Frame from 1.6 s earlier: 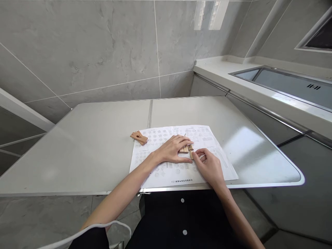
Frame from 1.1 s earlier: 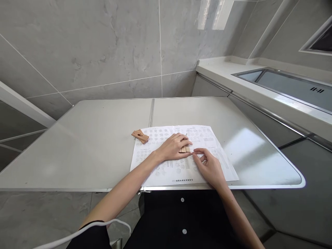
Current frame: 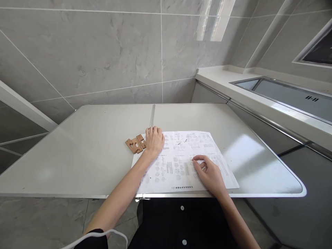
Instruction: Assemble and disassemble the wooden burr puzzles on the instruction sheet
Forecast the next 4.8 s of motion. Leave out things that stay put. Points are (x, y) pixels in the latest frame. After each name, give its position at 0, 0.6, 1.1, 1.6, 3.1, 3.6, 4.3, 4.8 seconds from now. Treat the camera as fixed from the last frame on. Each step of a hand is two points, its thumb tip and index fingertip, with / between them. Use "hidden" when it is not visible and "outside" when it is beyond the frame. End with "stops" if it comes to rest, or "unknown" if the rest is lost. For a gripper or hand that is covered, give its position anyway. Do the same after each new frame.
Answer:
brown wooden slat with narrow notch: (132, 146) (121, 150) stops
left hand: (161, 134)/(163, 133) (172, 138)/(174, 132) (184, 151)/(186, 139) (182, 149)/(183, 135) (175, 143)/(173, 129) (166, 135)/(164, 117) (149, 137)/(142, 123) (147, 136)/(144, 128)

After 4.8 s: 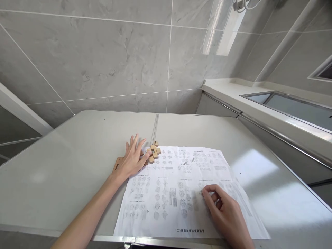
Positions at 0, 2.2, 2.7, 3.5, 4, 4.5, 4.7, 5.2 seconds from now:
brown wooden slat with narrow notch: (118, 164) (118, 164) (118, 164) (115, 171) (116, 162) (123, 160) (126, 160) (133, 159)
left hand: (149, 151)/(147, 141) (132, 141)/(133, 140) (132, 141)/(132, 140) (122, 176)/(121, 159) (121, 164)/(119, 151) (142, 156)/(140, 147) (143, 156)/(142, 149) (141, 164)/(139, 148)

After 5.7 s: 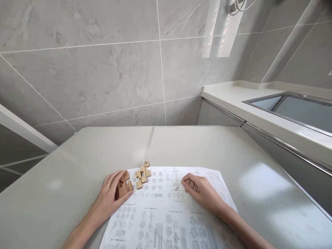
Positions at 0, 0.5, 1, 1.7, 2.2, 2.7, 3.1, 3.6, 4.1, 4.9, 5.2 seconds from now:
brown wooden slat with narrow notch: (118, 190) (116, 192) (115, 194) (178, 184) (167, 167) (167, 171) (170, 169) (172, 169) (169, 170) (171, 167) (171, 163)
brown wooden slat with oval slot: (122, 187) (121, 189) (119, 191) (181, 183) (184, 180) (185, 180) (186, 182) (186, 181) (185, 180) (187, 178) (187, 178)
brown C-shaped wooden slat: (128, 181) (127, 183) (125, 184) (189, 179) (190, 175) (190, 174) (192, 175) (192, 175) (190, 174) (193, 172) (193, 171)
left hand: (129, 190)/(125, 172) (127, 193)/(124, 174) (124, 195)/(120, 174) (193, 198)/(189, 164) (164, 165)/(175, 170) (174, 164)/(174, 176) (176, 166)/(177, 180) (174, 166)/(175, 178) (173, 167)/(176, 174) (174, 165)/(172, 178) (174, 164)/(175, 174)
right hand: (184, 183)/(184, 189) (184, 182)/(184, 189) (183, 182)/(184, 189) (187, 172)/(176, 176) (185, 173)/(181, 179) (185, 174)/(184, 187) (184, 176)/(186, 193) (184, 175)/(187, 194) (185, 176)/(185, 189) (187, 173)/(187, 188) (187, 173)/(188, 188)

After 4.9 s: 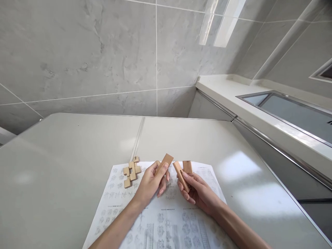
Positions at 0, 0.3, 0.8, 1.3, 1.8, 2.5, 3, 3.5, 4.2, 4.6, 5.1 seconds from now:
brown wooden slat with narrow notch: (164, 165) (164, 161) (170, 167) (168, 163) (165, 168) (160, 168) (165, 172) stops
brown wooden slat with oval slot: (181, 176) (181, 176) (183, 177) (182, 175) (183, 190) (179, 171) (179, 167) stops
brown C-shaped wooden slat: (188, 169) (188, 169) (188, 170) (188, 171) (182, 175) (182, 182) (185, 185) stops
left hand: (168, 163)/(165, 176) (168, 162)/(168, 172) (168, 163)/(174, 173) (172, 164)/(171, 175) (178, 173)/(168, 177) (172, 167)/(167, 171) (172, 171)/(167, 177) (173, 172)/(168, 178) (173, 170)/(169, 173) (173, 172)/(166, 180) (173, 171)/(167, 177)
right hand: (182, 172)/(181, 187) (182, 172)/(182, 187) (184, 170)/(181, 182) (187, 165)/(177, 174) (181, 173)/(177, 201) (179, 182)/(169, 190) (180, 177)/(174, 184) (181, 176)/(177, 187) stops

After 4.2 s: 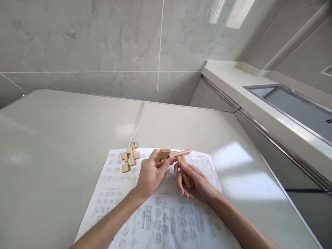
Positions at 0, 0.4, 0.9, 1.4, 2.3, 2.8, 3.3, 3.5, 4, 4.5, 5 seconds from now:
brown wooden slat with narrow notch: (162, 157) (164, 158) (164, 158) (164, 157) (161, 157) (162, 158) (162, 161) (159, 157) (166, 163) stops
brown wooden slat with oval slot: (179, 154) (180, 154) (180, 154) (180, 154) (178, 155) (177, 155) (178, 155) (178, 156) (182, 160) stops
brown C-shaped wooden slat: (185, 172) (185, 172) (186, 171) (186, 172) (183, 171) (183, 170) (183, 169) (183, 169) (181, 158) stops
left hand: (172, 157)/(167, 159) (172, 159)/(164, 166) (172, 158)/(166, 164) (174, 158)/(167, 163) (172, 157)/(167, 160) (172, 159)/(168, 164) (173, 161)/(168, 164) (175, 160)/(166, 162) (179, 166)/(172, 169) (180, 165)/(174, 169) (180, 165)/(177, 168)
right hand: (180, 162)/(175, 172) (181, 163)/(175, 174) (182, 162)/(177, 173) (182, 160)/(178, 172) (181, 170)/(180, 180) (181, 170)/(181, 181) (181, 167)/(181, 178) (180, 168)/(179, 179) (182, 164)/(182, 178) stops

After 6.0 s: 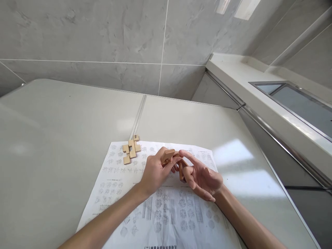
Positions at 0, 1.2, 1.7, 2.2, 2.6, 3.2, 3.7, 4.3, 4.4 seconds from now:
brown wooden slat with narrow notch: (167, 156) (176, 169) (183, 169) (192, 174) (197, 159) (198, 162) (192, 173) stops
brown wooden slat with oval slot: (178, 156) hidden (182, 161) (178, 151) (176, 149) (181, 157) (181, 161) stops
brown C-shaped wooden slat: (182, 171) (186, 162) (182, 168) (175, 156) (172, 153) (172, 160) (172, 161) stops
left hand: (181, 157)/(176, 162) (180, 169)/(182, 172) (177, 167)/(177, 166) (172, 148)/(163, 148) (167, 145)/(164, 141) (172, 148)/(172, 155) stops
right hand: (205, 168)/(175, 154) (202, 196)/(171, 165) (200, 183)/(189, 171) (200, 166)/(197, 171) (199, 152)/(201, 166) (200, 153)/(199, 164) (197, 163)/(194, 167) (198, 166)/(195, 170) (196, 166)/(195, 170)

